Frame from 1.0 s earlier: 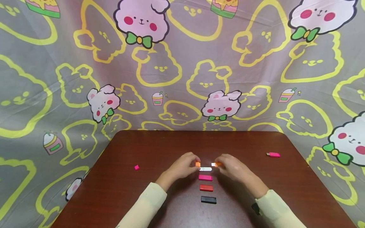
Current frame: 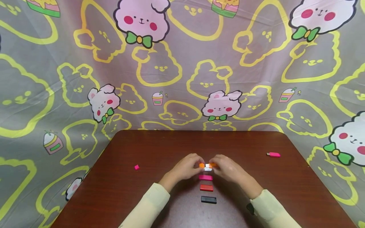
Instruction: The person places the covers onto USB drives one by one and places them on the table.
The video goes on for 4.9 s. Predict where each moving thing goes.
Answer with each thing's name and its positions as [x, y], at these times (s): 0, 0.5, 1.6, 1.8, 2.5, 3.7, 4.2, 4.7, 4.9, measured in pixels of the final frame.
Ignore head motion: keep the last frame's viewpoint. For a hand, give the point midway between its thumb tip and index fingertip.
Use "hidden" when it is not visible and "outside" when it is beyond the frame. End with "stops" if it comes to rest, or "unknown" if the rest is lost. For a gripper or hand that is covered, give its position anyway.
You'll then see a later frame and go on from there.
orange USB cap: [202, 165] [203, 166] [203, 165] [203, 165] [204, 162] [202, 156] stops
orange USB drive: [212, 165] [211, 165] [210, 165] [210, 165] [209, 162] [206, 157] stops
left hand: [203, 168] [204, 168] [205, 169] [205, 168] [206, 164] [205, 159] [205, 159] [205, 157] [204, 157]
right hand: [211, 168] [211, 168] [208, 168] [208, 169] [208, 165] [205, 160] stops

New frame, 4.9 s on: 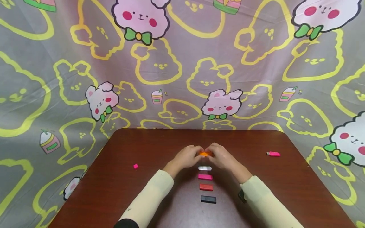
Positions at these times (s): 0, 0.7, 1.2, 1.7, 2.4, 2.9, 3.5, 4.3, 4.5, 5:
left hand: [203, 156] [202, 159] [202, 160] [201, 162] [190, 155] [169, 155] [155, 158] [140, 167] [137, 169] [135, 171]
right hand: [206, 157] [205, 159] [206, 162] [205, 162] [214, 158] [236, 155] [256, 156] [275, 155] stops

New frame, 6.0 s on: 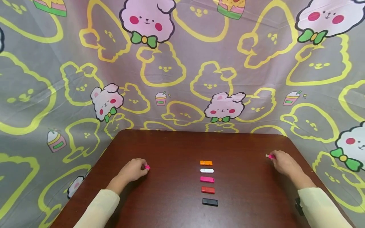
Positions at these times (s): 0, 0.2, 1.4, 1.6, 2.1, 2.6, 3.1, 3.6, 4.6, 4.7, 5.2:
pink USB cap: [147, 167] [152, 167] [171, 172] [173, 173] [180, 176] [187, 180] [191, 182] [196, 184] [202, 186] stops
pink USB drive: [271, 156] [268, 158] [254, 168] [252, 169] [247, 173] [238, 177] [228, 183] [221, 185] [212, 187] stops
left hand: [147, 170] [152, 170] [170, 175] [172, 176] [179, 180] [186, 183] [190, 186] [194, 188] [201, 189] stops
right hand: [273, 160] [269, 161] [254, 170] [253, 171] [248, 175] [238, 178] [229, 184] [221, 187] [211, 190] stops

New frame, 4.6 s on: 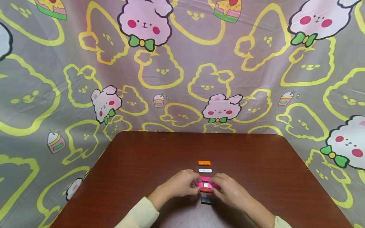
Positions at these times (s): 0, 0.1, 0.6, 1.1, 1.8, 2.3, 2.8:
pink USB drive: [210, 186] [210, 186] [210, 186] [210, 185] [210, 185] [208, 183] [204, 181]
right hand: [210, 189] [210, 189] [210, 188] [210, 189] [209, 189] [206, 184] [204, 183]

